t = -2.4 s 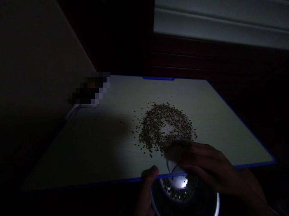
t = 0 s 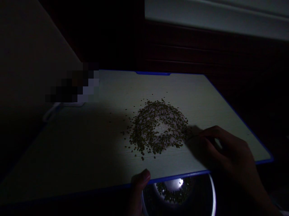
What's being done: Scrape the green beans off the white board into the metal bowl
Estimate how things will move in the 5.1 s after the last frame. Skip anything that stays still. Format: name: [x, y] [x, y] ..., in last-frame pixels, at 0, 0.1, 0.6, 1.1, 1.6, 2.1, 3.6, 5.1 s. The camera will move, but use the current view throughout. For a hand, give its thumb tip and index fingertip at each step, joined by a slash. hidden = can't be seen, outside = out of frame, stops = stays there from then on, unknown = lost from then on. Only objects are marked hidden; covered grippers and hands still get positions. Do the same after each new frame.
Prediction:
clear plastic scraper: [195, 139] [194, 139] [190, 138] [185, 138] [179, 143] [181, 144] [195, 147] [186, 150]
left hand: [141, 170]/[148, 168] [142, 171]/[150, 168] [143, 171]/[154, 169] [145, 170]/[153, 167] [144, 169]/[154, 168] [145, 169]/[158, 168] [143, 170]/[153, 167] [145, 174]/[155, 169]
right hand: [203, 142]/[200, 140] [202, 142]/[199, 140] [198, 142]/[194, 140] [193, 143]/[189, 140] [187, 147]/[182, 144] [189, 147]/[184, 144] [204, 150]/[198, 147] [195, 152]/[189, 151]

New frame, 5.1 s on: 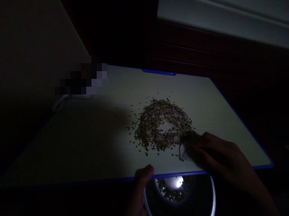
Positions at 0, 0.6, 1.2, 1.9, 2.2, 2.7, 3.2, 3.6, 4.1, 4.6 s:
clear plastic scraper: [189, 149] [190, 155] [186, 156] [174, 163] [192, 142] [189, 142] [193, 139] [189, 143] [195, 139] [187, 142]
left hand: [146, 170]/[155, 166] [148, 167]/[155, 165] [146, 165]/[155, 164] [148, 169]/[157, 164] [147, 166]/[157, 166] [148, 170]/[155, 167] [145, 170]/[154, 167] [147, 166]/[155, 166] [147, 169]/[155, 166] [146, 164]/[154, 165]
right hand: [198, 152]/[192, 150] [197, 157]/[190, 154] [195, 160]/[186, 156] [185, 167]/[177, 163] [207, 148]/[202, 148] [200, 149]/[195, 147] [201, 146]/[196, 143] [201, 149]/[195, 148] [205, 146]/[202, 144] [197, 149]/[191, 146]

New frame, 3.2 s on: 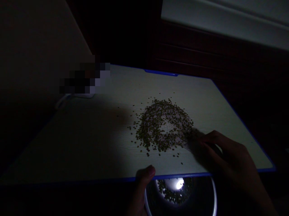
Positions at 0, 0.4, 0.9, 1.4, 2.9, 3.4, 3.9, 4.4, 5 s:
clear plastic scraper: [195, 140] [190, 144] [197, 141] [188, 144] [189, 147] [177, 163] [175, 164] [185, 150] [174, 158]
left hand: [146, 170]/[154, 167] [147, 166]/[156, 166] [148, 169]/[156, 166] [147, 164]/[155, 165] [149, 168]/[154, 170] [150, 169]/[156, 167] [152, 164]/[155, 171] stops
right hand: [203, 147]/[198, 144] [203, 151]/[197, 149] [207, 147]/[204, 145] [199, 150]/[193, 147] [201, 150]/[195, 149] [190, 165]/[180, 163] [187, 167]/[180, 169] [198, 153]/[191, 152] [187, 163]/[177, 162]

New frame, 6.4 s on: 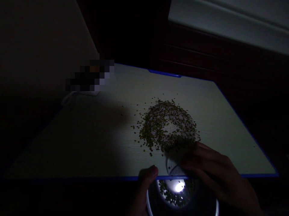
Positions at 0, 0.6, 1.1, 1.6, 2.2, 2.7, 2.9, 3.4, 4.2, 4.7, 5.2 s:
clear plastic scraper: [176, 162] [174, 157] [175, 160] [186, 143] [182, 148] [178, 157] [179, 159] [179, 162] [186, 142] [185, 145] [181, 154]
right hand: [191, 170]/[180, 167] [191, 165]/[179, 161] [195, 168]/[184, 165] [201, 151]/[193, 147] [199, 155]/[189, 150] [195, 163]/[183, 159] [193, 166]/[182, 162] [194, 169]/[185, 167] [200, 148]/[193, 144] [202, 151]/[195, 148] [200, 162]/[188, 156]

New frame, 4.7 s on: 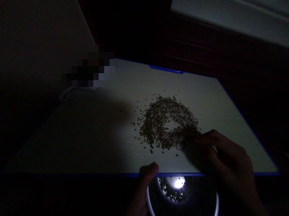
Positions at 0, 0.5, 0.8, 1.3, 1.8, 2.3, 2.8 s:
clear plastic scraper: [186, 143] [182, 151] [181, 155] [181, 155] [183, 140] [175, 150] [174, 153]
metal bowl: [183, 194] [183, 194] [183, 194] [182, 194] [181, 191] [180, 188] [174, 190]
left hand: [152, 163]/[158, 164] [151, 163]/[156, 163] [153, 164]/[160, 169] [148, 164]/[157, 165] [148, 164]/[157, 161] [150, 169]/[157, 160] [145, 170]/[148, 153]
right hand: [204, 149]/[196, 145] [201, 160]/[190, 154] [201, 163]/[189, 159] [201, 161]/[190, 159] [201, 153]/[192, 142] [194, 164]/[182, 158] [192, 169]/[181, 159]

